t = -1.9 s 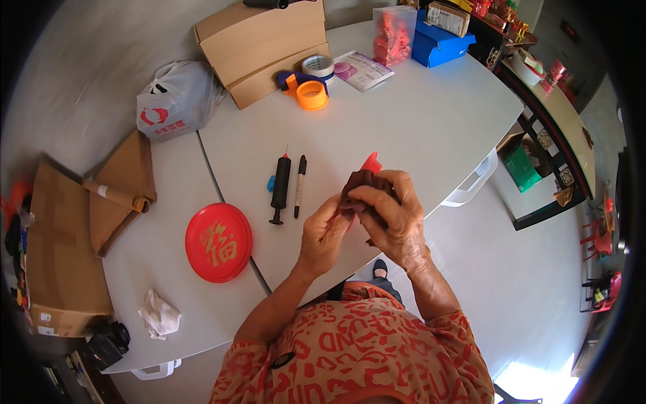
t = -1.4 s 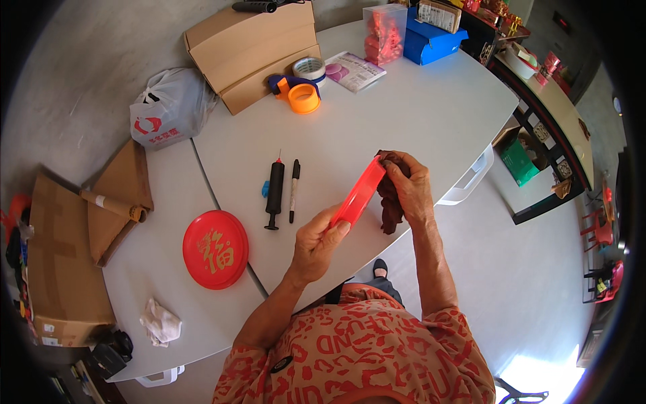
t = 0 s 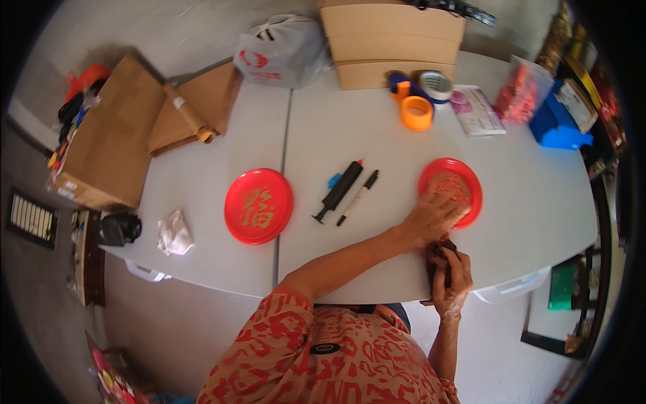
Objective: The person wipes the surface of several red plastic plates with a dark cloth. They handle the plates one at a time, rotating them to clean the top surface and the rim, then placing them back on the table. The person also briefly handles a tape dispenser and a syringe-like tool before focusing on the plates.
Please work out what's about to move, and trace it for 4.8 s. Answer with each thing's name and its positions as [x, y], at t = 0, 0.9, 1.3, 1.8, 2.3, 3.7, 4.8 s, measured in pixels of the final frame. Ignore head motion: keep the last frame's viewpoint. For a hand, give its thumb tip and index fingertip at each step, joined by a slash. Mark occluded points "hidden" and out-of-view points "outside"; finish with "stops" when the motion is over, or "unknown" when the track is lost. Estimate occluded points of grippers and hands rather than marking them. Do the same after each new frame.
dark brown cloth: [438, 260] [404, 254] [372, 242] [398, 247] [401, 251] [389, 225] [396, 232]
red plate with gold Chinese character: [258, 206] [267, 205] [260, 203] [291, 197] [372, 236] [402, 260] [377, 235]
left hand: [447, 228]/[465, 207] [246, 184]/[243, 179] [236, 179]/[234, 179] [255, 176]/[260, 175] [343, 208]/[359, 206] [358, 216]/[383, 208] [347, 208]/[363, 198]
right hand: [443, 267]/[445, 250] [413, 261]/[410, 244] [379, 253]/[374, 235] [406, 240]/[407, 227] [396, 268]/[405, 251] [382, 235]/[390, 225] [379, 255]/[401, 231]

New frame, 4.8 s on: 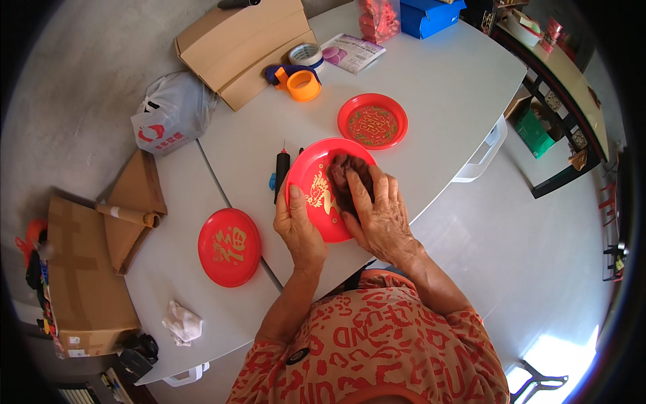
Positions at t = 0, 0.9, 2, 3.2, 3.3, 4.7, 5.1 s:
dark brown cloth: [348, 180] [347, 210] [349, 186] [405, 168] [410, 166] [398, 169] [399, 187]
red plate with gold Chinese character: [332, 190] [332, 197] [341, 208] [391, 203] [394, 202] [422, 206] [374, 202]
left hand: [292, 188]/[301, 173] [295, 191]/[305, 175] [299, 191]/[314, 176] [358, 186]/[362, 170] [361, 185]/[365, 170] [380, 191]/[381, 176] [339, 198]/[341, 180]
right hand: [350, 209]/[350, 175] [352, 225]/[343, 208] [363, 200]/[352, 167] [407, 166]/[413, 143] [408, 166]/[414, 142] [390, 187]/[393, 172] [395, 193]/[405, 182]

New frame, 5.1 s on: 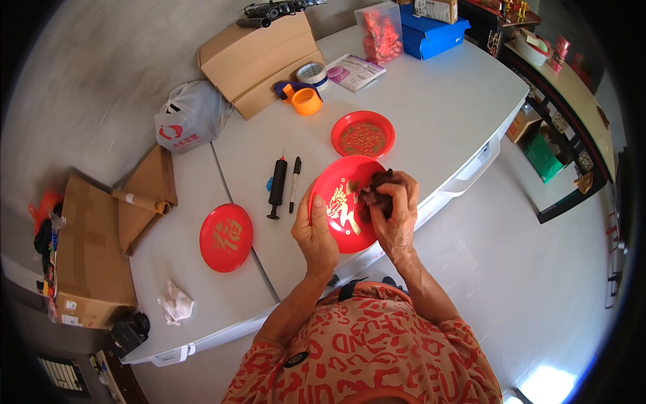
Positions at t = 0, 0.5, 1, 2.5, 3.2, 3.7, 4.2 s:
dark brown cloth: [376, 194] [341, 202] [335, 196] [357, 190] [309, 222] [309, 218] [357, 191]
red plate with gold Chinese character: [348, 204] [319, 225] [302, 209] [313, 223] [305, 217] [313, 218] [312, 220]
left hand: [316, 197]/[322, 183] [302, 213]/[303, 197] [275, 199]/[284, 194] [301, 217]/[331, 212] [313, 237]/[306, 225] [322, 245]/[314, 234] [316, 242]/[308, 238]
right hand: [373, 199]/[380, 189] [341, 210]/[339, 187] [330, 213]/[333, 191] [339, 200]/[336, 171] [306, 236]/[302, 207] [312, 231]/[309, 202] [354, 188]/[348, 183]

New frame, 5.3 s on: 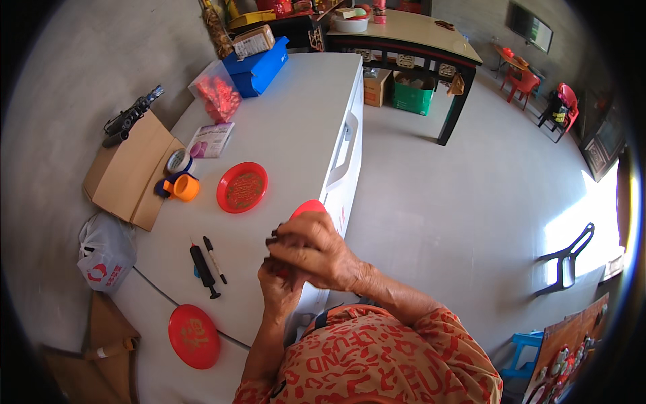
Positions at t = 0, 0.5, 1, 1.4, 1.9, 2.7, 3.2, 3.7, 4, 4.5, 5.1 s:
dark brown cloth: [286, 248] [311, 215] [301, 224] [288, 224] [253, 258] [240, 276] [273, 245] [234, 269] [234, 270] [288, 239] [262, 237]
red plate with gold Chinese character: [300, 230] [292, 240] [283, 253] [279, 262] [253, 254] [246, 275] [234, 264] [241, 261] [241, 264] [246, 270] [247, 269]
left hand: [293, 261]/[289, 239] [302, 258]/[293, 248] [291, 268]/[284, 265] [286, 279]/[273, 255] [268, 278]/[256, 264] [259, 289]/[250, 283] [240, 284]/[223, 268] [215, 284]/[222, 261] [207, 292]/[220, 261] [205, 288]/[220, 261] [210, 281]/[226, 253]
right hand: [291, 269]/[277, 244] [315, 220]/[307, 198] [303, 228]/[286, 208] [284, 227]/[273, 213] [253, 273]/[238, 253] [244, 289]/[223, 271] [267, 247]/[263, 222] [243, 280]/[222, 259] [237, 278]/[219, 257] [279, 230]/[277, 240] [260, 245]/[249, 225]

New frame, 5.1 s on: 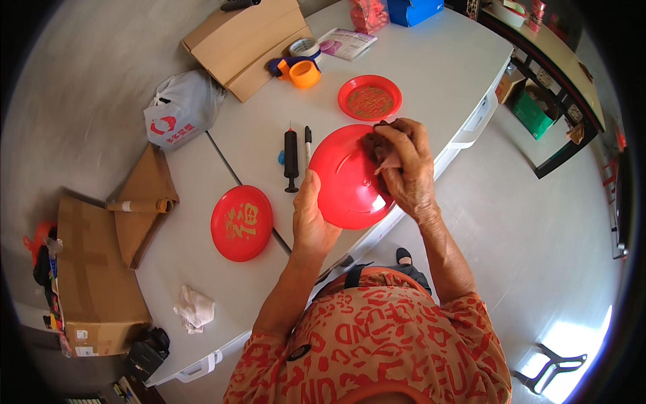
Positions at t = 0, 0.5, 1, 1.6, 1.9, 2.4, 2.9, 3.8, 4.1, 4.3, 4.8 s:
dark brown cloth: [385, 153] [321, 205] [377, 158] [321, 178] [356, 151] [402, 179] [338, 226] [321, 212] [320, 185] [329, 166] [339, 185]
red plate with gold Chinese character: [353, 177] [337, 170] [332, 169] [348, 175] [349, 185] [343, 176] [331, 174] [341, 183] [344, 194] [338, 192] [319, 178]
left hand: [306, 171]/[336, 151] [287, 177]/[323, 172] [284, 172]/[314, 150] [285, 175]/[321, 156] [329, 183]/[331, 167] [306, 171]/[314, 157] [304, 184]/[327, 165] [282, 194]/[326, 175] [302, 199]/[331, 177] [308, 202]/[327, 178] [297, 194]/[310, 171]
right hand: [378, 160]/[379, 133] [327, 220]/[315, 202] [377, 162]/[376, 142] [318, 187]/[313, 166] [353, 144]/[351, 126] [387, 181]/[385, 168] [336, 235]/[331, 210] [326, 223]/[309, 200] [319, 198]/[307, 172] [331, 177]/[326, 148] [348, 197]/[339, 172]

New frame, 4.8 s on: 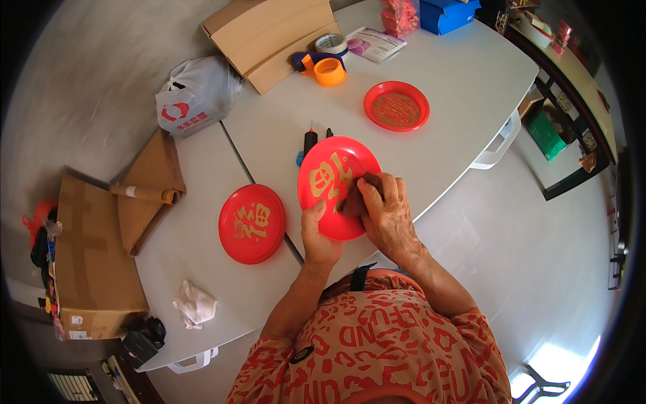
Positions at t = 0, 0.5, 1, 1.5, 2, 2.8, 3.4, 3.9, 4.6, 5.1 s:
dark brown cloth: [359, 196] [390, 214] [387, 180] [396, 211] [434, 189] [414, 197] [413, 206] [428, 155] [387, 170] [373, 214]
red plate with gold Chinese character: [340, 188] [357, 173] [354, 183] [353, 194] [373, 213] [396, 231] [381, 220] [376, 204] [353, 194] [333, 182]
left hand: [316, 203]/[330, 178] [341, 183]/[345, 172] [346, 197]/[354, 189] [349, 204]/[349, 184] [357, 209]/[342, 181] [388, 219]/[387, 190] [369, 211]/[363, 185] [359, 199]/[350, 170] [336, 194]/[316, 170] [317, 186]/[295, 172]
right hand: [366, 208]/[361, 182] [372, 225]/[380, 204] [366, 193]/[375, 158] [383, 224]/[378, 199] [433, 200]/[417, 171] [408, 198]/[397, 174] [420, 192]/[408, 173] [439, 146]/[428, 125] [379, 164]/[382, 142] [371, 187]/[361, 186]

